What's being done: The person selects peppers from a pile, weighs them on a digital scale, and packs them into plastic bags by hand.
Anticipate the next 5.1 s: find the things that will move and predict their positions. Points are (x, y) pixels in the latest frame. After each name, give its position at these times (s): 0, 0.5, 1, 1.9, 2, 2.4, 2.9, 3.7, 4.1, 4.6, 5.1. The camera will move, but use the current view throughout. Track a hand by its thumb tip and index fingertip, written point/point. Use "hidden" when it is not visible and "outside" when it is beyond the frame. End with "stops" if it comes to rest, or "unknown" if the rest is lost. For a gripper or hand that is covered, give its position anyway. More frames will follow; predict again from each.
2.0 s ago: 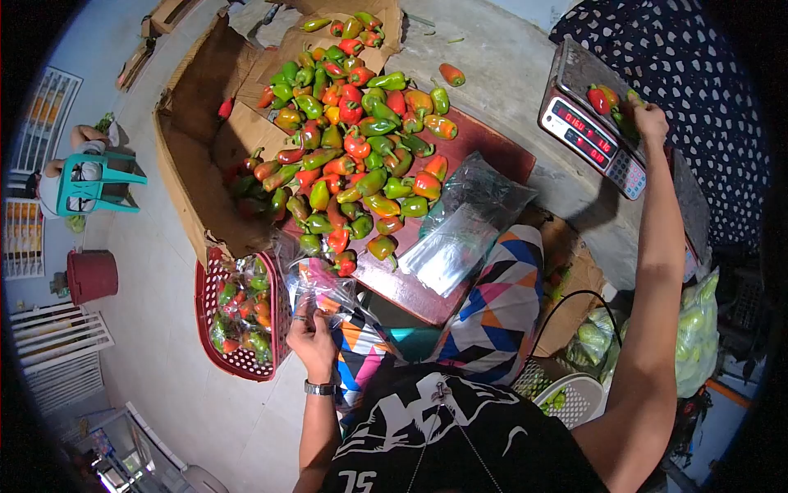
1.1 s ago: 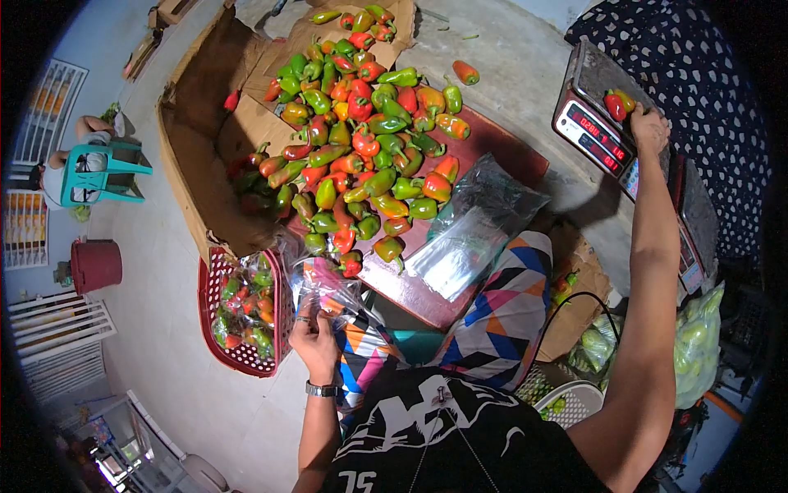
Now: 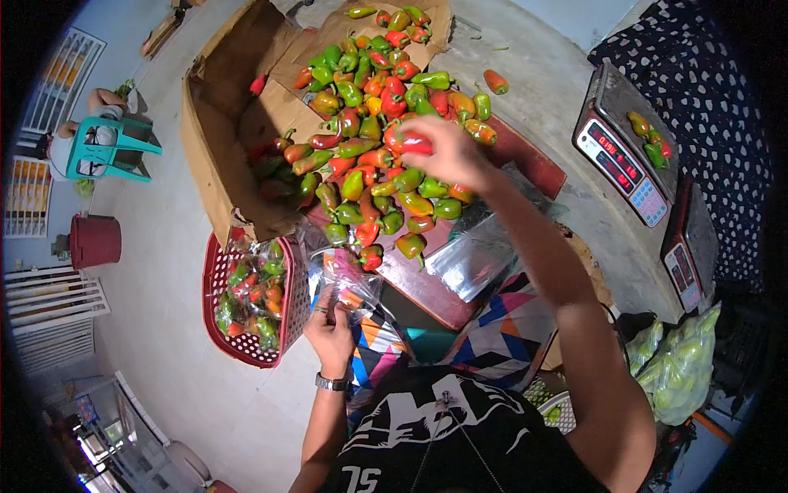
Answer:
large red pepper: (412, 144) (381, 175) stops
orange and olive pepper: (495, 81) (496, 81) (496, 94) (531, 163) (528, 157) (492, 156) stops
yellow-orange pepper: (373, 106) (373, 106) (373, 106) (373, 106) (373, 106) (373, 106) (373, 106) (369, 104) (447, 84) (471, 133) (450, 143)
right hand: (406, 158)/(402, 131) (496, 89)/(498, 72) (491, 93)/(509, 77) (525, 153)/(528, 146) (513, 157)/(531, 143) (504, 154)/(515, 148) (463, 151)/(466, 149) (373, 110)/(375, 97) (468, 82)/(438, 76) (461, 145)/(469, 125) (362, 112)/(364, 100)

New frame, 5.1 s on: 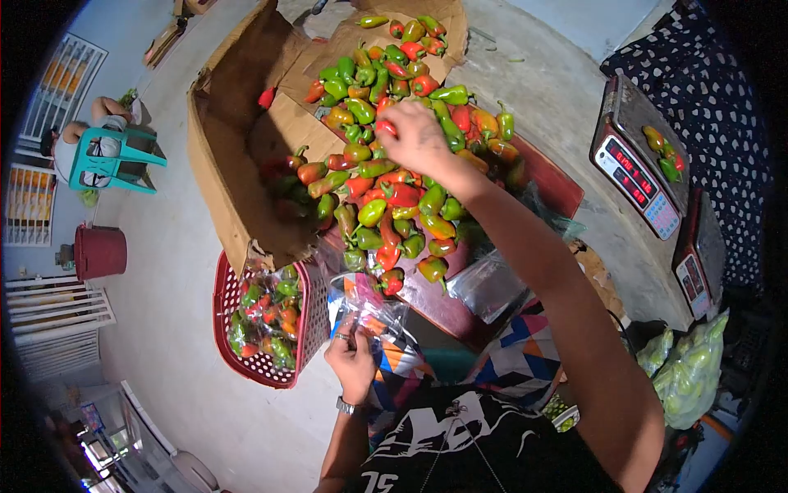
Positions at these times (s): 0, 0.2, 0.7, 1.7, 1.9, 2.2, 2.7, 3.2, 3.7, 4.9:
pointed green pepper: hidden hidden hidden (413, 164) (429, 186) (481, 203) (631, 110) (632, 108) (636, 114) (636, 114)
light green pepper with stem: hidden hidden hidden (446, 193) (454, 223) (497, 233) (565, 194) (613, 163) (646, 141) (646, 141)
small dark green pepper: (670, 170) (670, 170) (670, 170) (670, 170) (670, 170) (670, 170) (670, 170) (670, 170) hidden (682, 203)
right hand: (382, 132)/(384, 118) (337, 117)/(332, 84) (340, 103)/(319, 77) (444, 146)/(421, 146) (454, 183)/(429, 171) (511, 195)/(475, 196) (627, 114)/(638, 98) (630, 114)/(641, 105) (673, 146)/(688, 148) (693, 188)/(690, 186)

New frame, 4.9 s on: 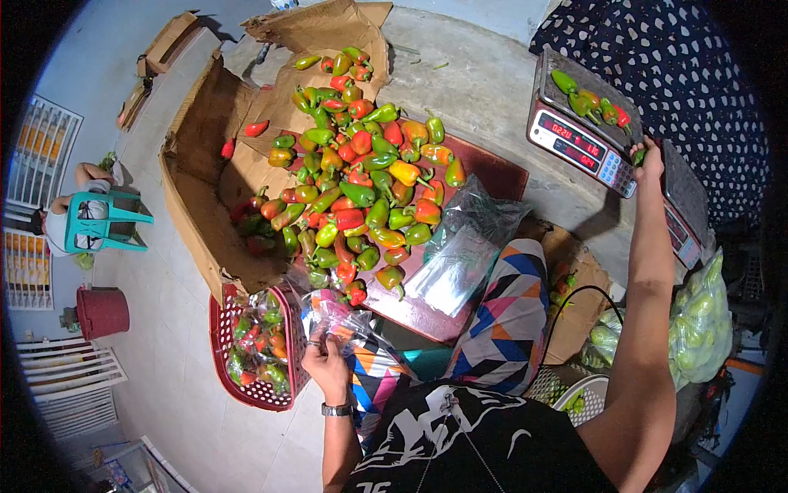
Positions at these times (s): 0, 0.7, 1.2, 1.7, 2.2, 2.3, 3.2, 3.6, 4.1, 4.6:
light green pepper with stem: (580, 105) (580, 105) (580, 105) (580, 105) (602, 92) (601, 91) (582, 109) stops
small dark green pepper: (638, 155) (628, 135) (619, 119) (616, 127) (616, 144) (615, 144) (609, 134) (639, 141) (634, 121) (633, 111)
right hand: (645, 137)/(642, 136) (630, 126)/(637, 127) (609, 113)/(614, 113) (603, 115)/(600, 112) (619, 112)/(611, 106) (616, 112)/(609, 106) (595, 123)/(598, 116) (629, 127)/(638, 128) (621, 113)/(632, 110) (589, 93)/(601, 92)

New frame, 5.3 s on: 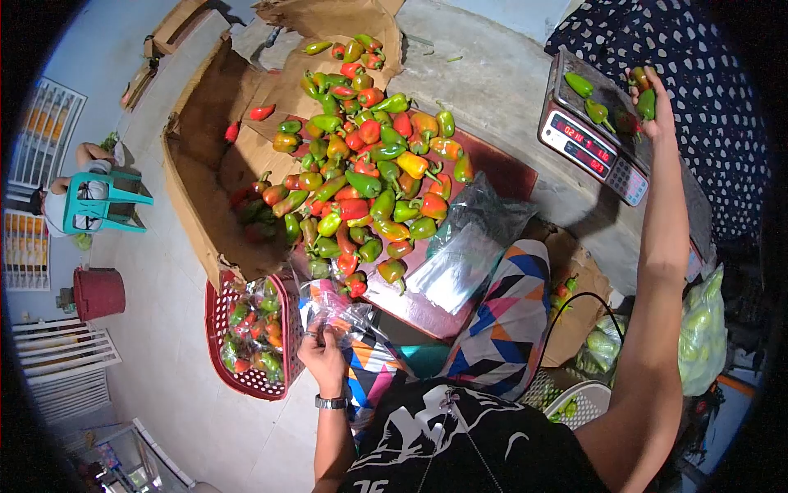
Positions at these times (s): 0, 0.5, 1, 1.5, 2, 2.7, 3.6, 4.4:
small dark green pepper: (646, 104) (625, 123) hidden hidden hidden hidden hidden hidden
olive-orange pepper: (639, 78) (625, 89) (412, 154) hidden hidden hidden hidden hidden
red-orange pepper with green patch: (275, 194) (275, 194) (275, 194) (275, 194) (275, 194) (275, 194) (379, 145) (616, 92)
right hand: (645, 67)/(636, 67) (620, 84)/(613, 79) (396, 167)/(406, 139) (339, 172)/(341, 152) (291, 207)/(287, 199) (305, 214)/(299, 190) (375, 161)/(362, 148) (612, 103)/(624, 88)

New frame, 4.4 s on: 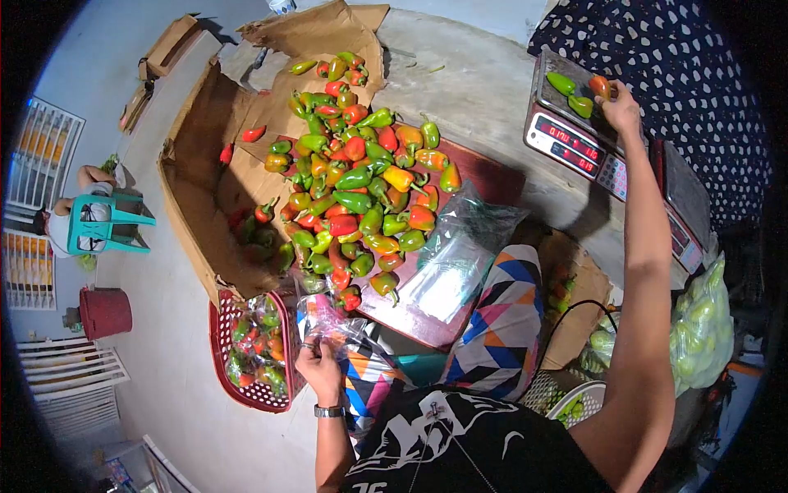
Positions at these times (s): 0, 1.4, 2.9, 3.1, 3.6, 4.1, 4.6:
light green pepper with stem: (581, 106) (439, 176) hidden hidden hidden hidden hidden
long light green pepper with orange patch: (378, 118) (378, 118) (378, 118) (372, 122) (373, 123) (500, 128) (641, 139)
right hand: (596, 99)/(608, 82) (439, 196)/(448, 175) (379, 122)/(383, 104) (374, 134)/(381, 114) (382, 134)/(388, 108) (511, 140)/(517, 117) (626, 133)/(645, 154)

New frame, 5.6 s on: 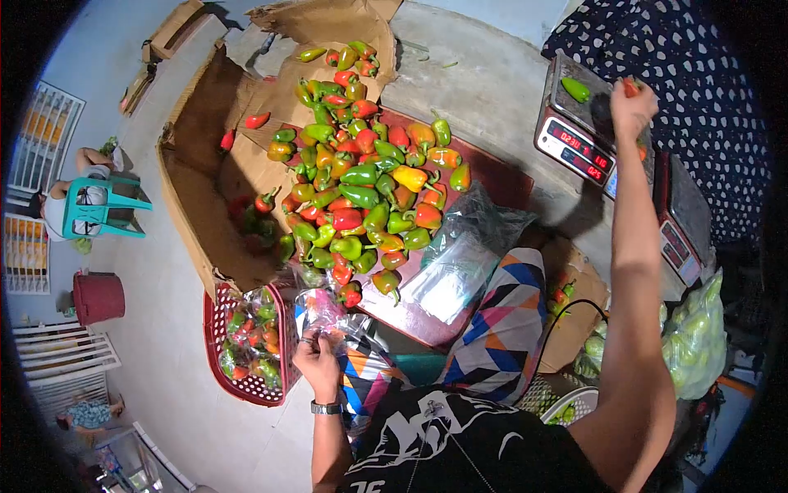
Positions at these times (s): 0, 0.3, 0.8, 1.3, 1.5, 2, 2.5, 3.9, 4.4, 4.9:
clear plastic bag: (332, 318) (331, 318) (331, 320) (332, 318) (333, 318) (312, 315) (310, 256) (381, 267) (355, 289) (354, 276)
pointed green pepper: (576, 89) (576, 89) (576, 89) (576, 89) (576, 89) (576, 89) (576, 89) (576, 89) (569, 85) (374, 264)
slim green pepper: (619, 124) (619, 124) (619, 124) (619, 124) (605, 135) (546, 183) (415, 278) hidden hidden hidden
small red pepper: (631, 128) (631, 128) (631, 128) (631, 128) (629, 119) (640, 113) (377, 277) hidden (336, 304) hidden
red-orange pepper with green patch: (630, 88) (576, 141) (419, 272) (411, 277) (411, 277) (411, 277) (411, 277) (411, 277) (411, 277) hidden
long light green pepper with orange patch: (642, 152) (642, 152) (642, 152) (637, 126) (635, 118) (631, 102) (365, 374) (378, 349) (306, 361) (303, 371)
left hand: (322, 336)/(326, 335) (322, 338)/(323, 330) (321, 337)/(326, 341) (322, 337)/(324, 335) (323, 336)/(325, 331) (297, 336)/(277, 311) (353, 295)/(351, 220) (331, 302)/(344, 219) (305, 329)/(323, 218) (346, 314)/(338, 227)
right hand: (618, 83)/(637, 84) (504, 189)/(502, 195) (414, 283)/(421, 255) (604, 122)/(636, 127) (613, 112)/(643, 113) (622, 104)/(640, 109) (427, 297)/(367, 286) (447, 317)/(448, 280) (559, 86)/(564, 69) (364, 301)/(362, 226)

